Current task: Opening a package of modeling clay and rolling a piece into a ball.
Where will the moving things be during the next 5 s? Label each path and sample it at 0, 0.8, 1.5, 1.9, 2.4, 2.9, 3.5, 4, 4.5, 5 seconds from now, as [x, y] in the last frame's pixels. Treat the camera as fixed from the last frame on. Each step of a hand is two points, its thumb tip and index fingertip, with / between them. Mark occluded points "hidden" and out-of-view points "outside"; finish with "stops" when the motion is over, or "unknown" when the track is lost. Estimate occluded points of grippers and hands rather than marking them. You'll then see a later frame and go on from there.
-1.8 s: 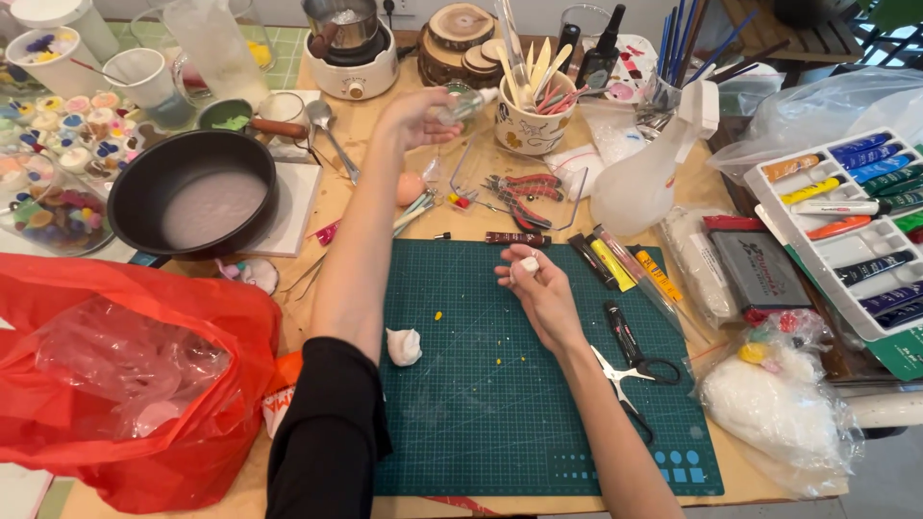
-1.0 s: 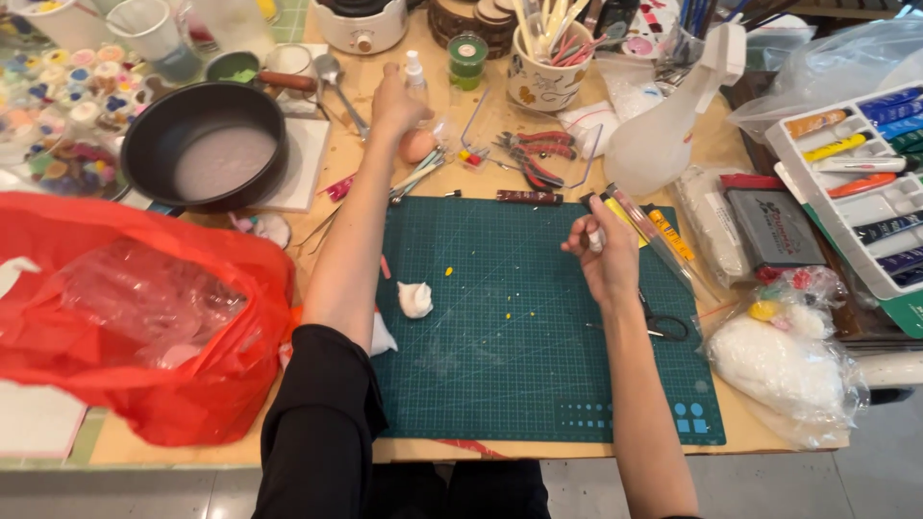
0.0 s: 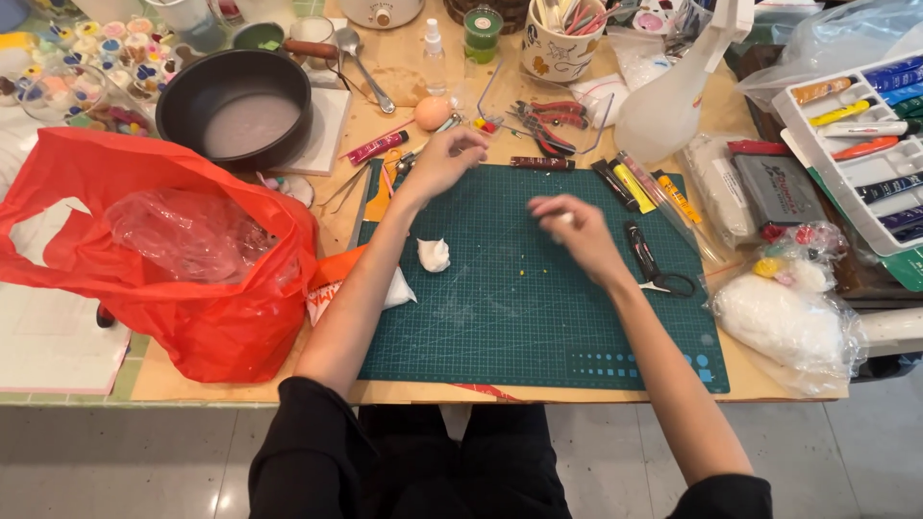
white clay piece for the ball: [565, 218] [569, 266] [575, 229] [603, 230] [663, 239] [514, 264] [484, 158] [519, 167] [542, 205] [533, 219]
irregular white clay lump: [433, 255] [433, 255] [433, 255] [433, 255] [439, 220] [447, 181] [430, 138] [451, 189] [453, 209] [453, 209]
left hand: [481, 149]/[486, 147] [527, 270]/[526, 265] [506, 196]/[505, 192] [530, 258]/[538, 255] [486, 254]/[483, 218] [451, 201]/[448, 158] [442, 152]/[419, 117] [456, 205]/[446, 146] [546, 226]/[544, 181] [528, 231]/[535, 213]
right hand: [540, 233]/[528, 226] [546, 275]/[550, 268] [558, 208]/[545, 201] [583, 224]/[572, 221] [642, 226]/[634, 222] [509, 273]/[488, 252] [464, 176]/[461, 155] [505, 169]/[496, 172] [565, 174]/[537, 197] [548, 201]/[513, 216]

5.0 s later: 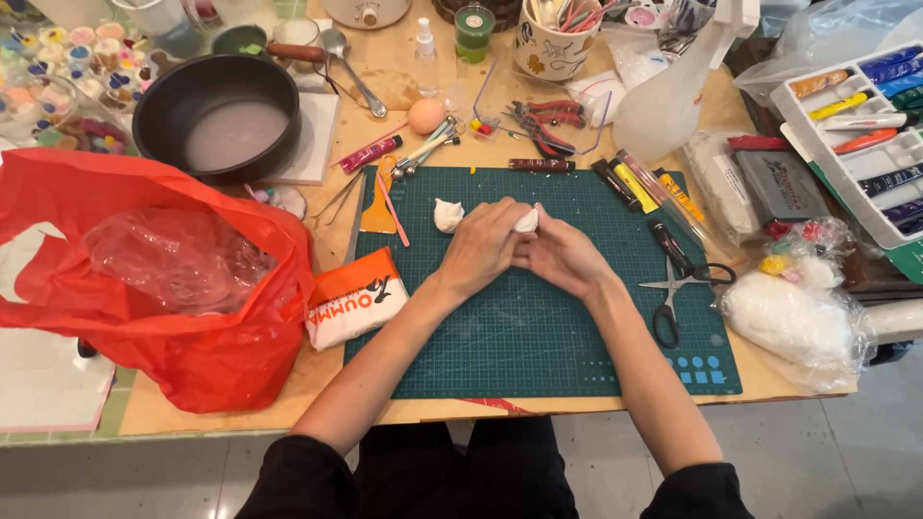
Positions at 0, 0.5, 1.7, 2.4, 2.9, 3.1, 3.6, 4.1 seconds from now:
white clay piece for the ball: [526, 221] [526, 225] [496, 216] [520, 226] [505, 223] [515, 207] [517, 238] [514, 228]
left hand: [522, 233]/[528, 214] [521, 232]/[531, 209] [498, 205]/[505, 221] [528, 240]/[528, 216] [509, 214]/[517, 215] [507, 211]/[526, 199] [527, 240]/[523, 231] [526, 249]/[534, 208]
right hand: [540, 201]/[506, 218] [544, 201]/[509, 227] [500, 224]/[486, 248] [542, 203]/[506, 237] [524, 209]/[481, 238] [517, 221]/[497, 237] [549, 200]/[499, 232] [507, 241]/[492, 234]

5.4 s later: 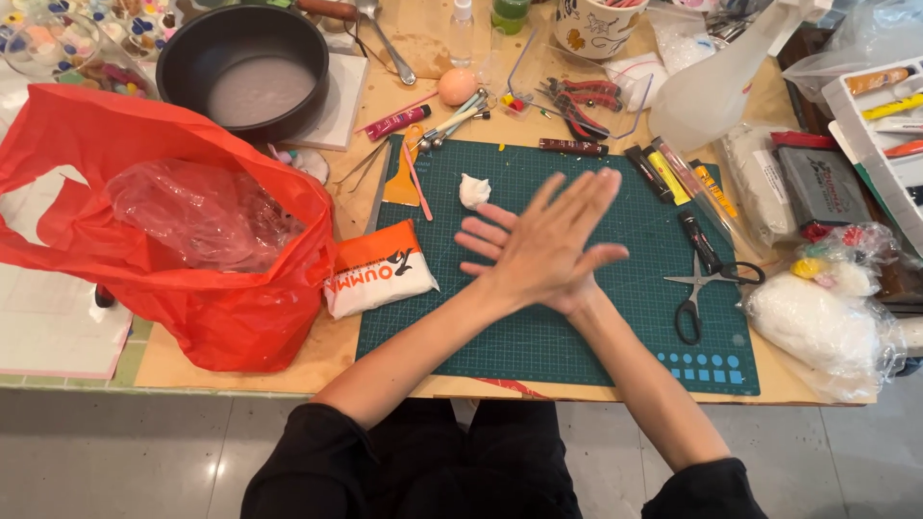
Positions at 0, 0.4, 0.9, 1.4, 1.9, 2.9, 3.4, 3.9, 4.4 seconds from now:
left hand: [622, 255]/[615, 179] [600, 263]/[624, 213] [590, 240]/[582, 163] [664, 244]/[677, 165] [694, 315]/[719, 236] [604, 210]/[613, 161] [658, 232]/[662, 150] [673, 259]/[688, 159] [643, 268]/[662, 191]
right hand: [550, 205]/[479, 210] [654, 188]/[556, 166] [575, 195]/[521, 170] [598, 200]/[498, 196] [597, 196]/[522, 184] [642, 177]/[564, 159] [604, 193]/[519, 184] [615, 196]/[537, 179] [666, 202]/[577, 158]

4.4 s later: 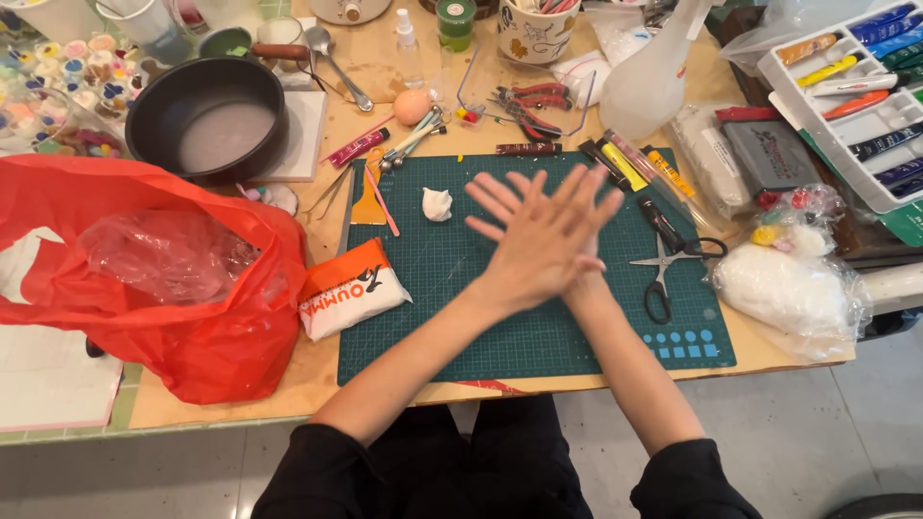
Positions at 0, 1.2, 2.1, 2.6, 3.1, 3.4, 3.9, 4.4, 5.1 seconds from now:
left hand: [596, 251]/[601, 177] [594, 224]/[593, 153] [550, 144]/[503, 69] [600, 238]/[585, 161] [639, 258]/[650, 169] [638, 291]/[660, 201] [632, 234]/[644, 152] [609, 233]/[626, 162] [600, 194]/[586, 120]
right hand: [601, 185]/[518, 155] [605, 167]/[544, 131] [521, 182]/[493, 167] [603, 179]/[531, 150] [569, 185]/[499, 171] [580, 180]/[505, 162] [577, 177]/[489, 172] [582, 179]/[525, 152] [553, 175]/[487, 173]

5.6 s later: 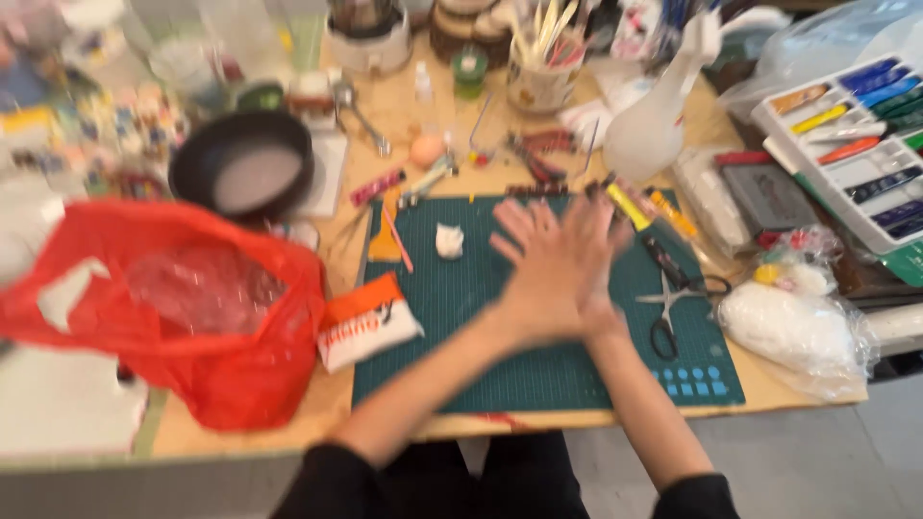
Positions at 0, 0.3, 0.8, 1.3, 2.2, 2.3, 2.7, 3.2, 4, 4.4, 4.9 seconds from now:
left hand: [612, 284]/[612, 210] [606, 256]/[587, 174] [651, 358]/[667, 246] [635, 290]/[641, 198] [592, 240]/[569, 166] [610, 288]/[585, 197] [595, 280]/[573, 201] [624, 302]/[620, 211] [537, 259]/[541, 233] [546, 276]/[545, 227] [556, 242]/[553, 183]
right hand: [591, 231]/[530, 195] [598, 213]/[518, 193] [568, 221]/[517, 206] [583, 220]/[514, 211] [564, 213]/[512, 202] [612, 221]/[541, 196] [619, 220]/[539, 192] [576, 228]/[515, 203] [568, 206]/[509, 199] [565, 206]/[515, 195] [564, 212]/[508, 217]

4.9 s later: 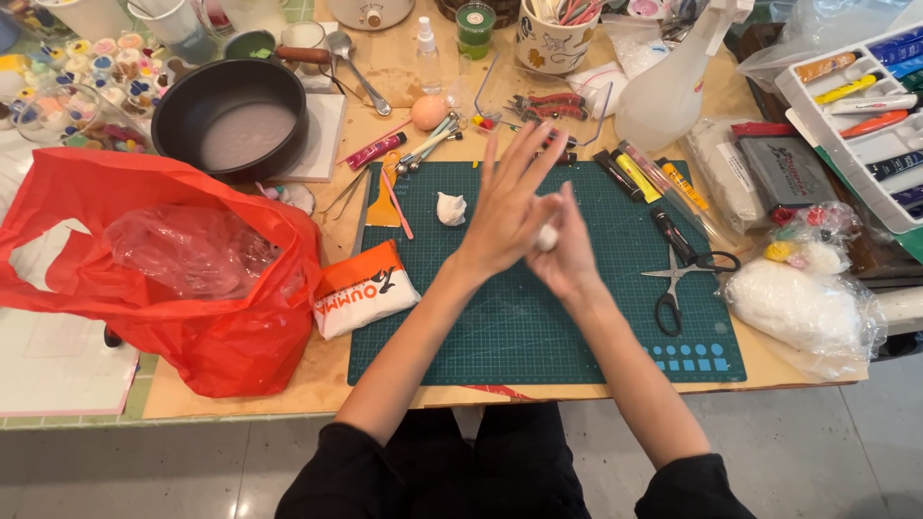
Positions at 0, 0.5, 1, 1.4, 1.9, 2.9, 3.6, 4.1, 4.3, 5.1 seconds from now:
left hand: [569, 214]/[567, 151] [638, 245]/[632, 153] [638, 273]/[650, 193] [653, 298]/[670, 215] [643, 255]/[648, 168] [595, 219]/[579, 145] [616, 215]/[604, 132] [613, 219]/[609, 139] [655, 290]/[678, 199] [654, 292]/[679, 203]
right hand: [577, 182]/[516, 188] [617, 188]/[522, 171] [607, 189]/[530, 167] [603, 186]/[536, 157] [577, 185]/[501, 174] [614, 165]/[535, 151] [596, 182]/[503, 177] [616, 175]/[549, 147] [586, 186]/[505, 177] [594, 190]/[511, 176]

